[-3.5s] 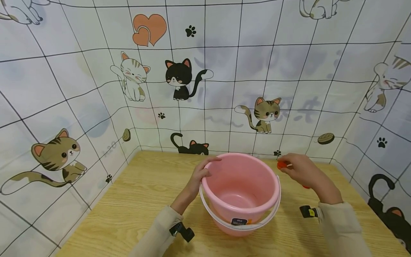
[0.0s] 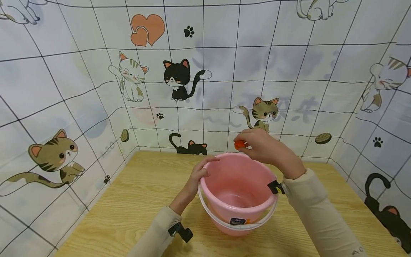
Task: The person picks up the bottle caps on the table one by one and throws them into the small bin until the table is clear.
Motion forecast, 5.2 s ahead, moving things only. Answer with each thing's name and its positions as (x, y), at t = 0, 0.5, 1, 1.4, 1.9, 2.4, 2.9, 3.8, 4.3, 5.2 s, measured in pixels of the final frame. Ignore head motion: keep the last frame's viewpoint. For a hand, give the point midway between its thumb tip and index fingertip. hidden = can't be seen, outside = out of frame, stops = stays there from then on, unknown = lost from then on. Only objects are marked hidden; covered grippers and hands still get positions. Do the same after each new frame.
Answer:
right hand: (240, 147) (238, 148) (239, 147) (239, 148) (239, 148) (241, 147) (251, 148) (286, 167) (296, 179) (297, 181)

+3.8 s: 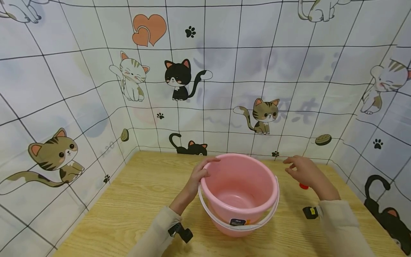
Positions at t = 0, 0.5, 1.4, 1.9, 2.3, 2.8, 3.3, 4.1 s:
red bottle cap: (304, 186) (303, 185) (301, 184) (299, 186) (298, 188) (296, 188) (296, 187) (293, 184)
right hand: (286, 168) (296, 180) (298, 182) (298, 187) (300, 188) (298, 189) (297, 188) (293, 185)

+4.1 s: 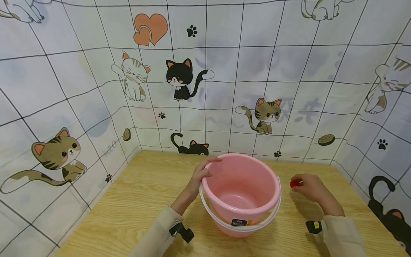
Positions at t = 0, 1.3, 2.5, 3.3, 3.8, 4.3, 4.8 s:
red bottle cap: (295, 184) (287, 175) (278, 159) (266, 148) (256, 147) (247, 148) hidden
right hand: (295, 185) (287, 178) (277, 161) (265, 150) (256, 149) (247, 151) unknown

